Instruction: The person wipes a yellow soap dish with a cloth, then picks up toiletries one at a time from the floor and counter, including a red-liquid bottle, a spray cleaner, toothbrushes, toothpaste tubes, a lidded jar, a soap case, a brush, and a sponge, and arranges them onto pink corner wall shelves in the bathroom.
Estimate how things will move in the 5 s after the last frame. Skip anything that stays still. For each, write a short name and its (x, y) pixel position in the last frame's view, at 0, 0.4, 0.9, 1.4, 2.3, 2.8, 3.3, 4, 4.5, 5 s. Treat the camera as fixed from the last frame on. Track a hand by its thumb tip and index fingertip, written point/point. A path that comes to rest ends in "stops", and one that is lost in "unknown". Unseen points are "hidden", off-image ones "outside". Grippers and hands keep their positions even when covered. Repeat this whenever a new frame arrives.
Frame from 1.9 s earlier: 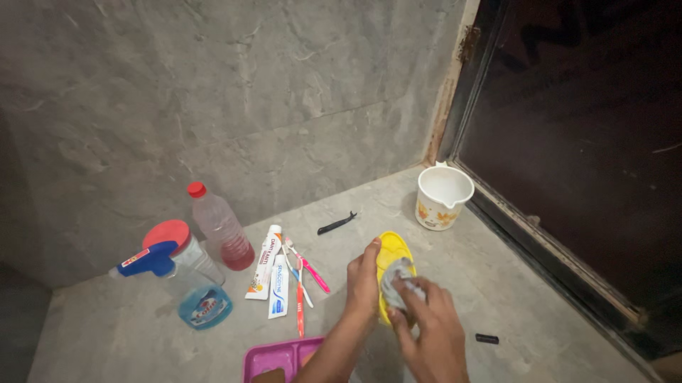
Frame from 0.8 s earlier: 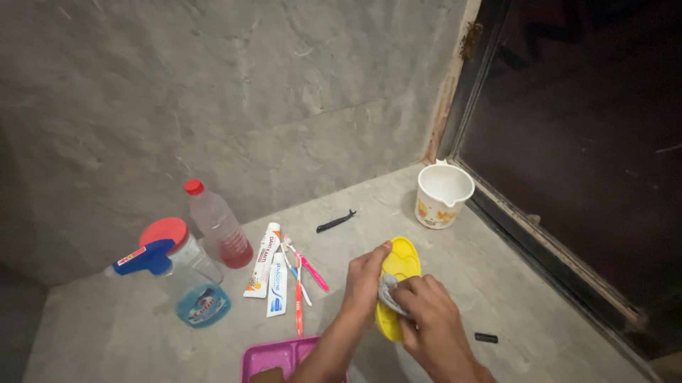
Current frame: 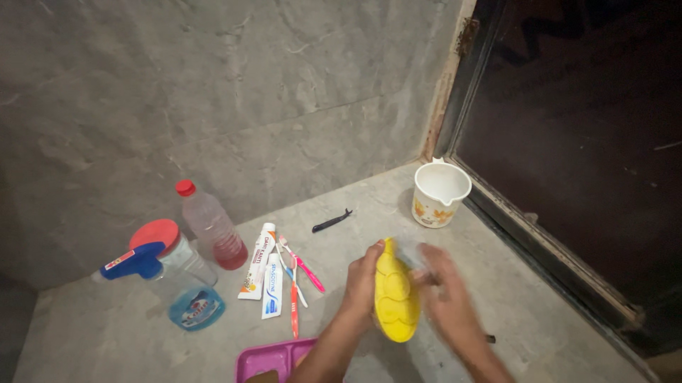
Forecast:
yellow oval soap dish: (394, 293) (391, 274) (386, 277) (388, 273) (399, 274) (404, 296) (371, 302) (367, 306) (360, 317) (360, 317)
grey cloth: (411, 256) (385, 300) (398, 268) (407, 275) (397, 290) (411, 284) (468, 283) (453, 294) stops
left hand: (380, 242)/(395, 255) (371, 241)/(387, 253) (365, 239)/(379, 248) (367, 233)/(388, 240) (385, 245)/(379, 259) (392, 262)/(387, 275) (353, 277)/(347, 288) (361, 290)/(347, 280) (352, 305)/(348, 292) (287, 277)/(264, 268)
right hand: (418, 272)/(420, 245) (392, 328)/(384, 310) (409, 288)/(405, 279) (412, 288)/(411, 271) (405, 320)/(397, 302) (428, 305)/(417, 287) (473, 287)/(475, 277) (476, 278)/(476, 261) (425, 279)/(405, 262) (369, 293)/(338, 281)

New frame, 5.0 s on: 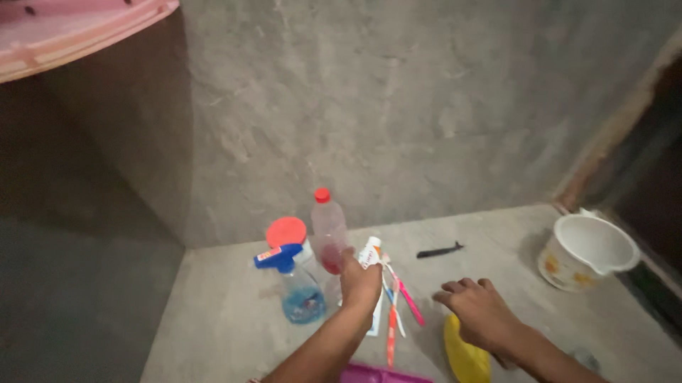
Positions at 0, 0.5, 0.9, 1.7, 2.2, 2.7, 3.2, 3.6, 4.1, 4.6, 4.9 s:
red-capped bottle of red liquid: (329, 231) (334, 224) (326, 216) (326, 131) hidden hidden hidden hidden hidden hidden hidden
left hand: (377, 268)/(352, 250) (359, 229)/(316, 219) (344, 210)/(312, 211) (350, 113)/(268, 112) unknown
right hand: (466, 319)/(431, 293) (353, 236)/(351, 213) (344, 218)/(343, 216) (359, 202)/(380, 139) unknown

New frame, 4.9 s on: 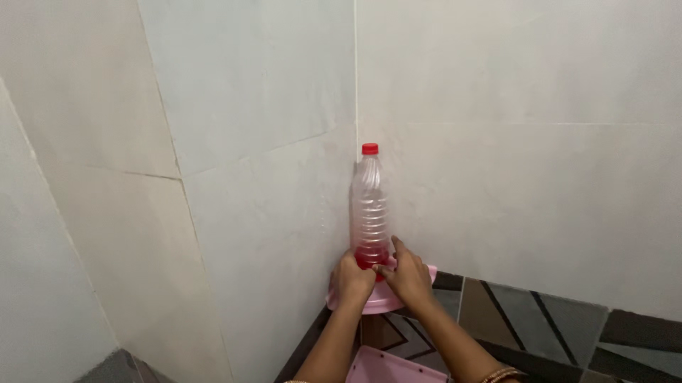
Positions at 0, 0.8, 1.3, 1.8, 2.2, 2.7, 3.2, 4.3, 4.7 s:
left hand: (373, 267)/(361, 255) outside outside outside outside outside outside outside (414, 333)/(416, 307)
right hand: (372, 266)/(395, 233) outside outside outside outside outside outside outside outside/(553, 350)

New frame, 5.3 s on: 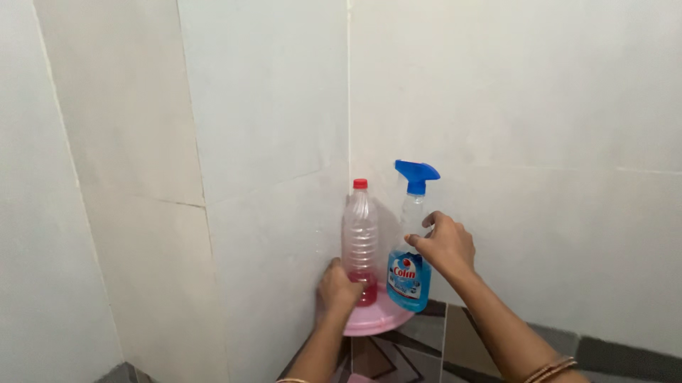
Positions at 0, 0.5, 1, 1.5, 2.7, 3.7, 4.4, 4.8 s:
red-capped bottle of red liquid: (361, 243) (372, 232) (367, 242) (368, 241) (372, 242) (438, 307) stops
blue spray cleaner bottle: (411, 238) (404, 236) (391, 242) (382, 239) (403, 257) stops
left hand: (368, 283)/(341, 266) (387, 274)/(350, 248) (380, 282)/(338, 253) (370, 290)/(340, 252) (380, 305)/(375, 300) outside outside outside
right hand: (408, 240)/(428, 228) (401, 233)/(419, 220) (388, 239)/(403, 226) (391, 280)/(400, 264) (445, 294)/(449, 291) outside outside outside

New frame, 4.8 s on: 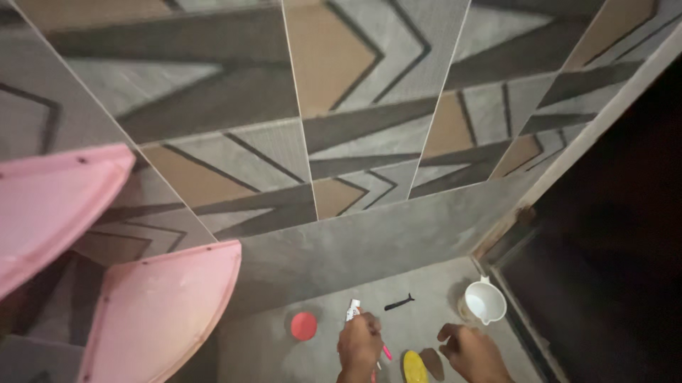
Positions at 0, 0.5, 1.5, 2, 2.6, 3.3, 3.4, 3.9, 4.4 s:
orange toothbrush: hidden (377, 354) (388, 340) (399, 296) (326, 106) (141, 42) (144, 45) (128, 66) (130, 63)
left hand: (372, 332)/(375, 328) (371, 363)/(368, 363) (395, 346)/(383, 349) (377, 308)/(375, 304) (152, 150)/(166, 141) outside outside outside outside
right hand: (444, 348)/(444, 339) (409, 363)/(411, 359) (404, 349)/(402, 346) (394, 301)/(392, 298) (357, 92)/(350, 112) (175, 31)/(176, 48) (179, 38)/(177, 51) (156, 60)/(160, 73) (155, 63)/(159, 81)

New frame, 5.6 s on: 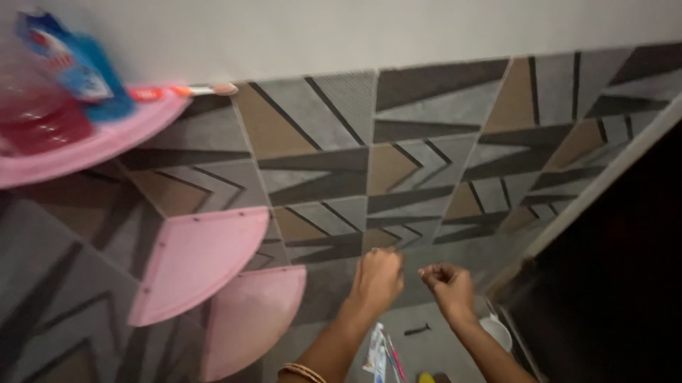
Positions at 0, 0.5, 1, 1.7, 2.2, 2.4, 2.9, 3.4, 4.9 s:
pink toothbrush: (396, 360) (396, 360) (396, 360) (411, 354) (406, 319) (397, 304) (399, 269) (391, 266) (9, 197)
left hand: (397, 269)/(397, 266) (406, 331)/(409, 330) (396, 355)/(396, 354) (416, 359)/(413, 359) (405, 321)/(403, 319) (395, 300)/(395, 299) (397, 264)/(397, 266) (390, 264)/(394, 271) outside
right hand: (421, 269)/(423, 276) (434, 339)/(436, 340) (424, 348)/(423, 347) (419, 367)/(421, 365) (412, 336)/(415, 333) (407, 321)/(408, 316) (423, 291)/(422, 283) (424, 300)/(425, 283) outside

